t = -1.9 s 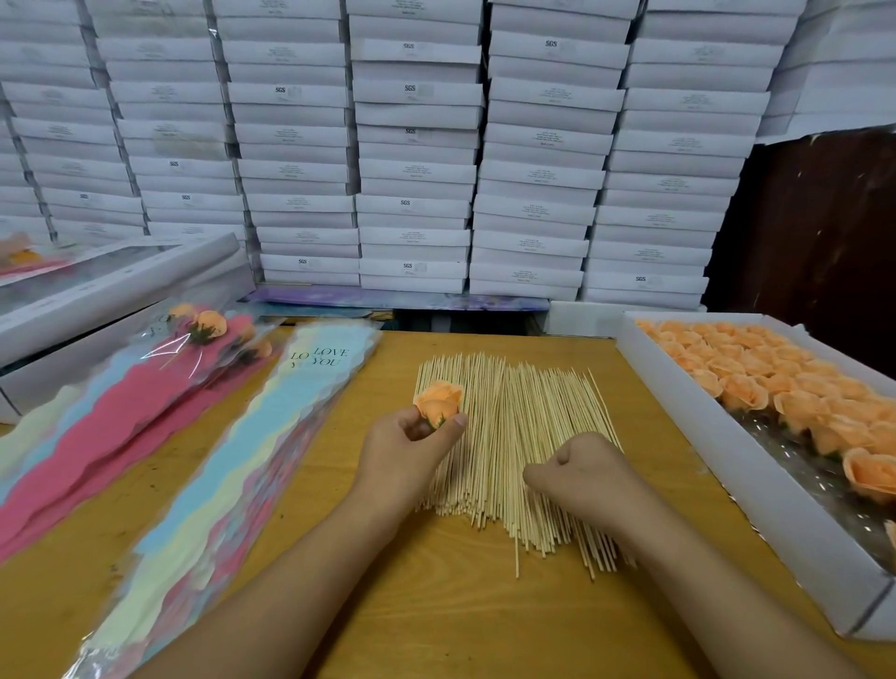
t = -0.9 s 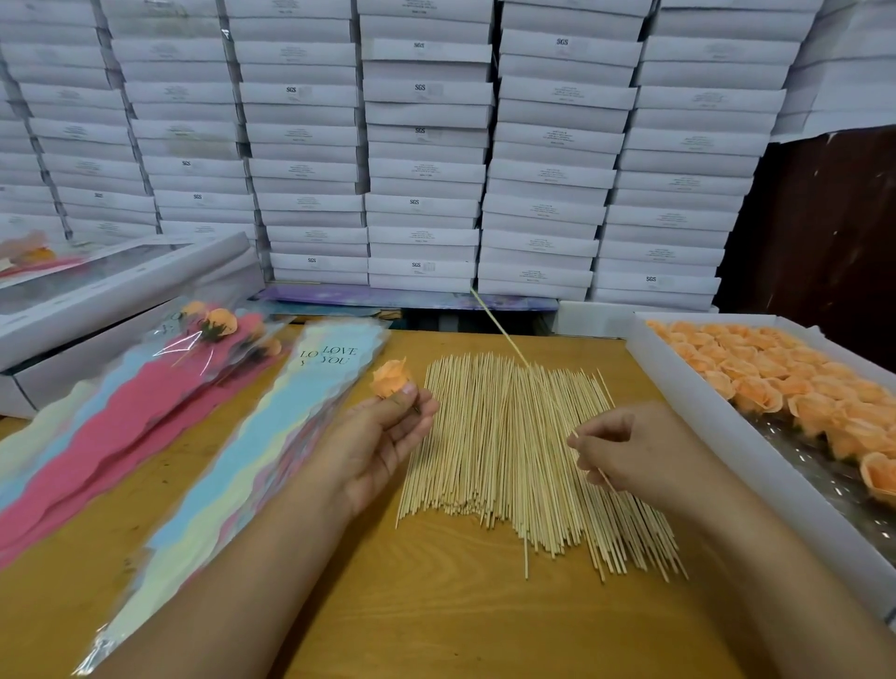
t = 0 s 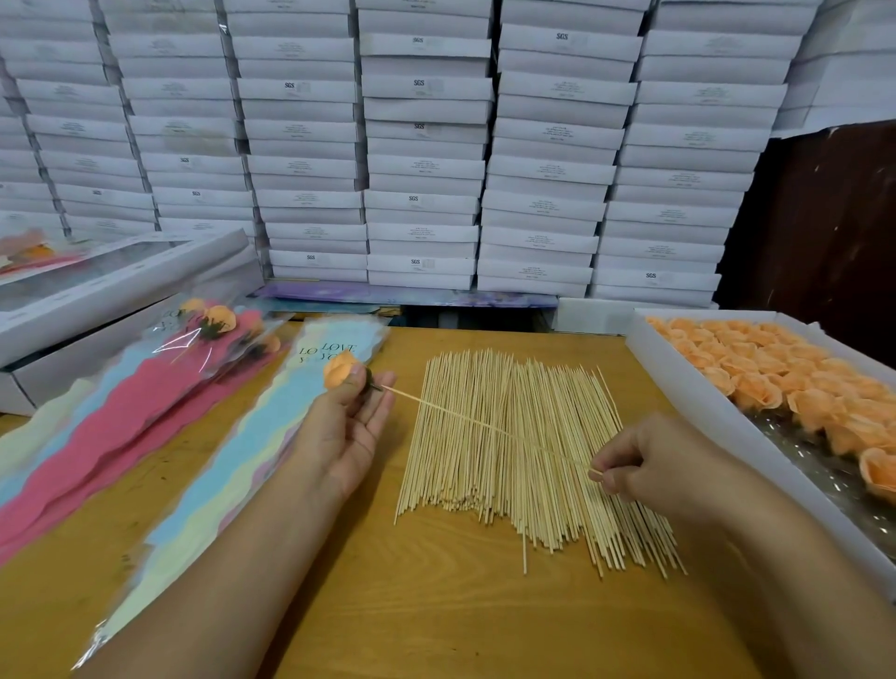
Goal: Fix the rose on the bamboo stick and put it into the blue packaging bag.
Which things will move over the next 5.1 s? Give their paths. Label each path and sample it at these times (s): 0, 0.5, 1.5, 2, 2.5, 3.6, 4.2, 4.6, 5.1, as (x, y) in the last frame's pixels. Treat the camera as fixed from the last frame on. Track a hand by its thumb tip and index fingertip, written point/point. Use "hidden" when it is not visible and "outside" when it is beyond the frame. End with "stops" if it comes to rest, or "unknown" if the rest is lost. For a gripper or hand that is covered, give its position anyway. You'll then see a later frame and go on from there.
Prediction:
right hand: (598, 478)/(591, 483) (594, 482)/(589, 490) (594, 483)/(592, 489) (592, 482)/(587, 490) (580, 481)/(592, 501) (573, 438)/(575, 477) (562, 443)/(569, 452) (562, 448)/(568, 462) (563, 452)/(571, 485)

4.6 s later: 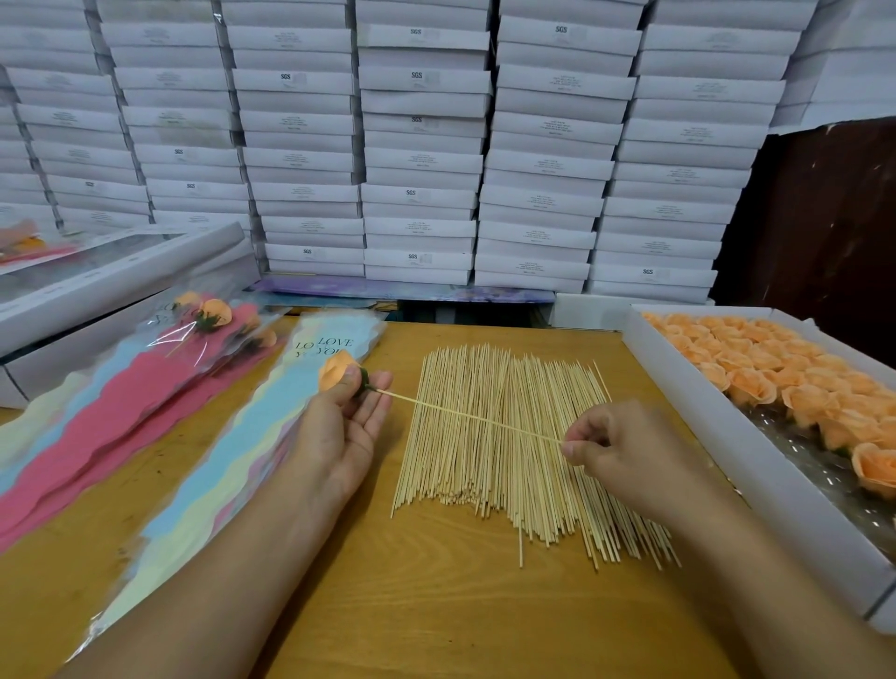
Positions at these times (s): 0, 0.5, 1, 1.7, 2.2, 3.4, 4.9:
orange rose head: (340, 372) (341, 372) (340, 365) (373, 337) (430, 301) (484, 307) (501, 296)
bamboo stick: (501, 426) (500, 432) (497, 436) (483, 491) (486, 482) (498, 486) (510, 480)
left hand: (366, 375)/(372, 372) (367, 375)/(373, 372) (366, 366)/(371, 363) (405, 367)/(417, 370) (468, 418)/(471, 406) (464, 410)/(465, 407) (307, 394)/(290, 382)
right hand: (558, 442)/(564, 456) (559, 446)/(567, 478) (551, 455)/(559, 484) (507, 547)/(494, 534) (481, 522)/(476, 506) (479, 489)/(477, 496) (491, 478)/(489, 482)

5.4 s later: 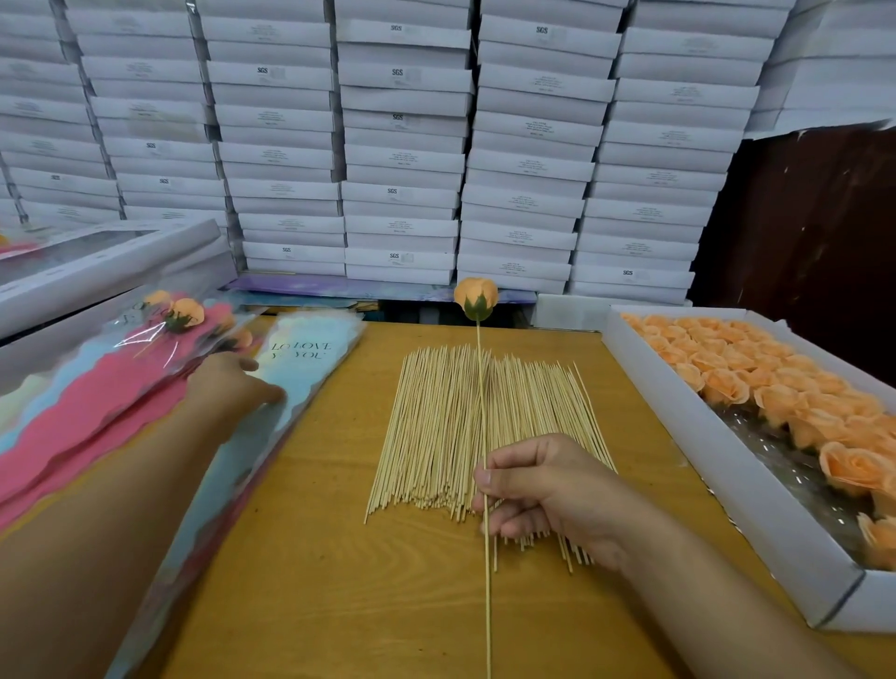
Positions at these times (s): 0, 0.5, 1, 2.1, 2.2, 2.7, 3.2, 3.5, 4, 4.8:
orange rose head: (476, 298) (477, 293) (525, 269) (462, 296) (484, 284) (499, 274) (511, 263) (547, 246) (610, 124) (549, 178)
bamboo stick: (484, 483) (488, 476) (515, 448) (495, 471) (504, 466) (507, 457) (517, 445) (540, 421) (570, 299) (513, 345)
blue LOVE YOU packaging bag: (252, 427) (324, 441) (448, 526) (450, 544) (447, 552) (460, 590) (448, 594) (425, 599) (418, 603) (425, 602)
left hand: (284, 399)/(256, 370) (341, 389)/(334, 348) (464, 478)/(477, 431) (436, 419)/(406, 363) (442, 432)/(411, 372) (449, 422)/(460, 436) (459, 439)/(464, 438) (471, 459)/(461, 444) (470, 471)/(460, 445) (464, 452)/(456, 435)
right hand: (467, 483)/(465, 485) (471, 478)/(466, 479) (502, 447)/(491, 441) (478, 481)/(474, 479) (490, 469)/(482, 465) (494, 459)/(486, 454) (500, 449)/(496, 449) (525, 422)/(523, 415) (557, 303)/(557, 303) (502, 352)/(501, 353)

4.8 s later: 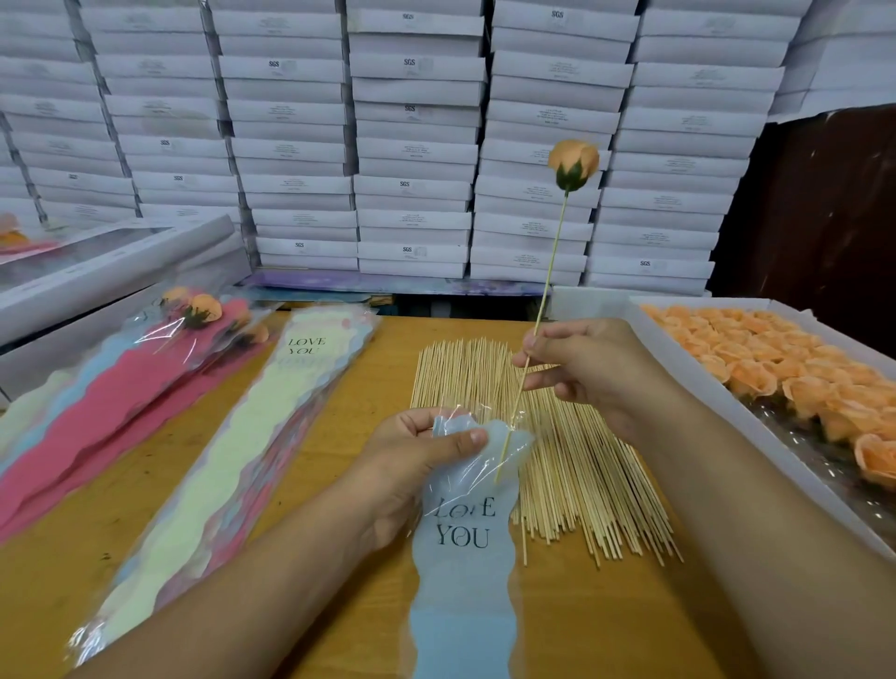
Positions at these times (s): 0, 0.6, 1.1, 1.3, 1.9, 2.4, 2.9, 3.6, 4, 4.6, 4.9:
orange rose head: (573, 164) (521, 197) (494, 210) (508, 207) (504, 236) (528, 276) (511, 312) (514, 332) (499, 344) (505, 360) (507, 365)
bamboo stick: (535, 336) (491, 376) (496, 388) (497, 390) (486, 434) (507, 465) (488, 508) (495, 521) (487, 532) (486, 546) (485, 551)
left hand: (488, 445)/(478, 428) (486, 432)/(479, 415) (499, 448)/(484, 413) (496, 443)/(482, 411) (494, 434)/(486, 405) (510, 464)/(504, 430) (509, 453)/(493, 425) (504, 457)/(497, 428) (498, 445)/(496, 425) (504, 452)/(497, 427) (503, 454)/(497, 426)
right hand: (524, 344)/(523, 345) (475, 376)/(482, 371) (485, 352)/(484, 355) (491, 338)/(488, 345) (480, 380)/(476, 388) (511, 344)/(506, 350) (490, 389)/(487, 393) (494, 377)/(491, 393) (483, 400)/(478, 411) (488, 405)/(482, 410) (493, 387)/(499, 383)

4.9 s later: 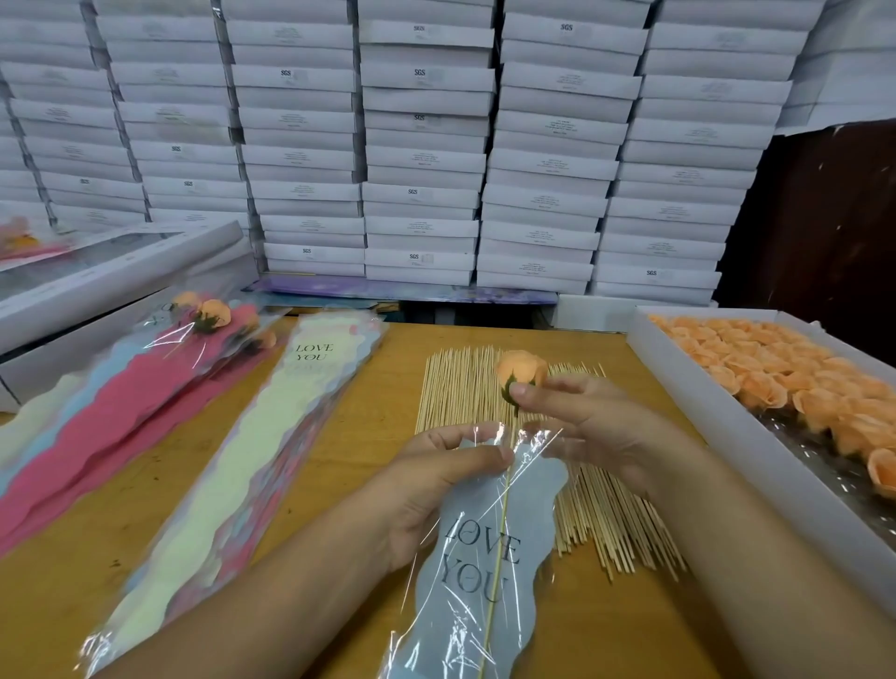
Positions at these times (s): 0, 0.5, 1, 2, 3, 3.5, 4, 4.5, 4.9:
orange rose head: (519, 375) (512, 411) (500, 420) (478, 466) (468, 481) (447, 446) (521, 372) (517, 345) (480, 329)
bamboo stick: (497, 563) (499, 582) (484, 583) (443, 606) (463, 620) (484, 584) (524, 518) (516, 500) (503, 471)
blue LOVE YOU packaging bag: (469, 616) (473, 613) (467, 610) (447, 606) (456, 603) (473, 578) (522, 504) (505, 486) (495, 470)
left hand: (516, 465)/(508, 436) (509, 458)/(499, 438) (505, 436)/(507, 441) (487, 430)/(470, 424) (467, 415)/(460, 397) (431, 380)/(433, 383) (505, 435)/(506, 433) (527, 496)/(527, 472) (514, 457)/(515, 442)
right hand: (506, 398)/(510, 392) (517, 394)/(501, 379) (502, 405)/(493, 393) (492, 384)/(473, 394) (513, 378)/(508, 363) (450, 504)/(441, 483) (509, 417)/(501, 406) (515, 397)/(504, 400) (495, 428)/(484, 423)

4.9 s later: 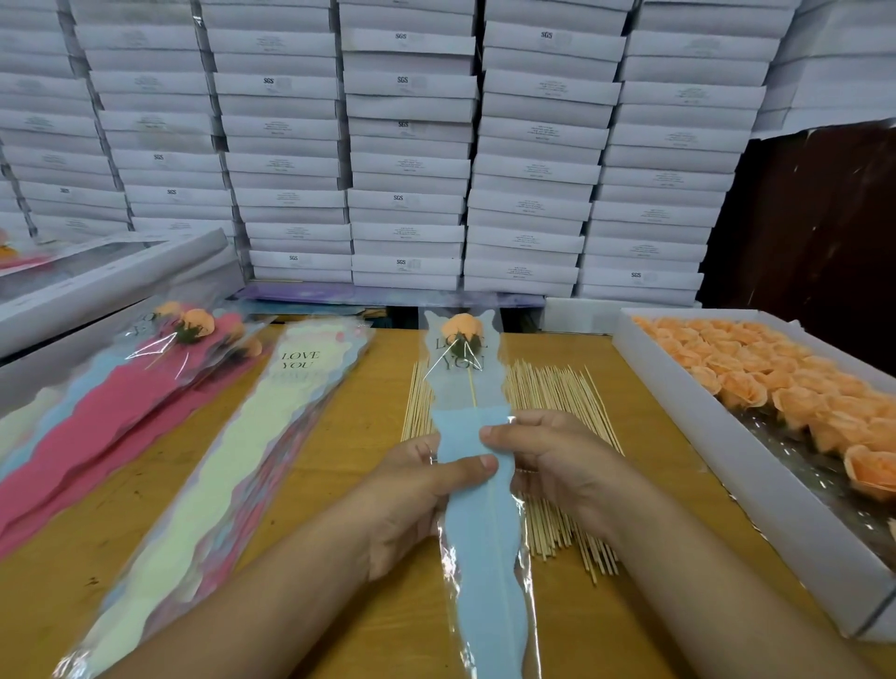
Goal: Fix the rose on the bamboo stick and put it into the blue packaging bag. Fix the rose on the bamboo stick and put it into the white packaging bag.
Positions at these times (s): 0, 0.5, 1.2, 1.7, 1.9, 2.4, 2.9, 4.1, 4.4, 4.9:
orange rose head: (462, 335) (525, 306) (445, 254) (267, 229) (224, 288) (242, 313) (271, 335) stops
bamboo stick: (487, 476) (509, 456) (446, 396) (208, 348) (159, 398) (162, 402) (186, 407) (178, 417) stops
blue LOVE YOU packaging bag: (479, 476) (501, 456) (433, 410) (188, 355) (144, 401) (143, 406) (159, 414) (149, 426) stops
left hand: (497, 462)/(499, 447) (519, 516)/(522, 490) (450, 425)/(457, 412) (195, 376)/(202, 359) (163, 414)/(148, 392) (126, 437)/(89, 413) (152, 418)/(112, 411) (522, 464)/(497, 423) stops
right hand: (478, 434)/(468, 429) (515, 407)/(509, 401) (548, 385)/(518, 393) (539, 392)/(524, 393) (539, 394)/(522, 393) (540, 394)/(523, 392) (539, 395)/(521, 393) (539, 396)/(521, 395) (536, 396)/(517, 394) (727, 413)/(724, 407)

